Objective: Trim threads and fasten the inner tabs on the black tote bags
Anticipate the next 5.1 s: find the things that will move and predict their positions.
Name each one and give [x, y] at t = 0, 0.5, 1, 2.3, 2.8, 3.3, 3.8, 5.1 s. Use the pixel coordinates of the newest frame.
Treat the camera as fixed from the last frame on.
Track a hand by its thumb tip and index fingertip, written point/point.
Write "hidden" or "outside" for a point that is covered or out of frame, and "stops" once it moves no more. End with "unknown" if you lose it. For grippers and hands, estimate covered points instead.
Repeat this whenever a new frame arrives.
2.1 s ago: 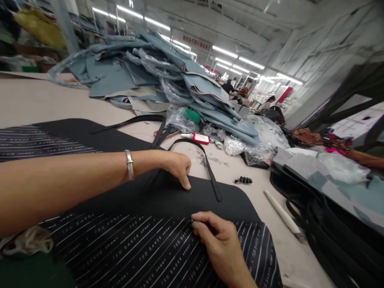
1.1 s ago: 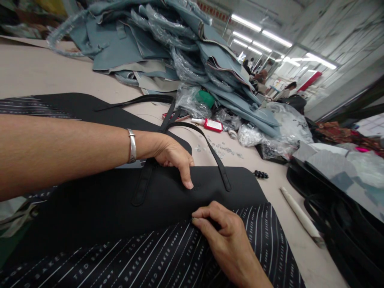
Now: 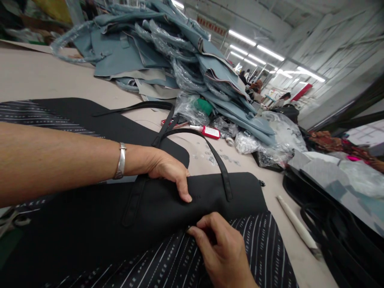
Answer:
black tote bag panel with strap and striped lining: [153, 230] [155, 230] [156, 231] hidden [169, 214] [174, 214] [153, 198] [152, 204]
small silver metal washer: hidden hidden hidden hidden hidden hidden [211, 161] [187, 189]
left hand: [186, 211]/[186, 207] [188, 205]/[186, 205] [189, 199]/[186, 200] unknown
right hand: [196, 226]/[198, 237] [197, 228]/[190, 231] [196, 228]/[194, 235] [355, 217]/[352, 214] [211, 238]/[205, 218] [211, 235]/[206, 216] [215, 167]/[210, 166] [192, 187]/[190, 193]

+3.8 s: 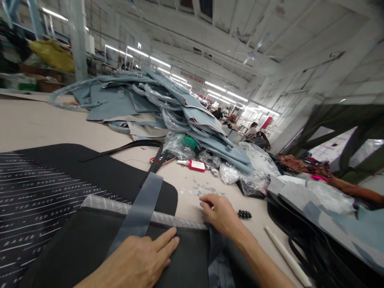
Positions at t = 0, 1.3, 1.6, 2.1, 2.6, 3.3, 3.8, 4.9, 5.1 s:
black tote bag panel with strap and striped lining: [141, 252] [141, 261] stops
white-handled metal-tipped tool: [288, 258] [288, 258] [288, 258] [288, 258] [265, 248] [221, 230] [199, 227] [181, 226] [170, 219]
small silver metal washer: [200, 198] [178, 234] stops
left hand: [162, 258]/[179, 243] [166, 258]/[179, 243] [167, 258]/[180, 241] [166, 257]/[181, 240] [158, 250]/[180, 242] [163, 256]/[180, 245] [165, 258]/[179, 245] [163, 262]/[173, 257] [162, 260]/[172, 251]
right hand: [203, 204]/[199, 202] [182, 231]/[181, 239] [186, 230]/[183, 237] [186, 229]/[184, 235] [260, 225]/[259, 217] [238, 210]/[238, 210] [217, 197]/[215, 205] [173, 217]/[164, 231] [163, 204]/[159, 219]

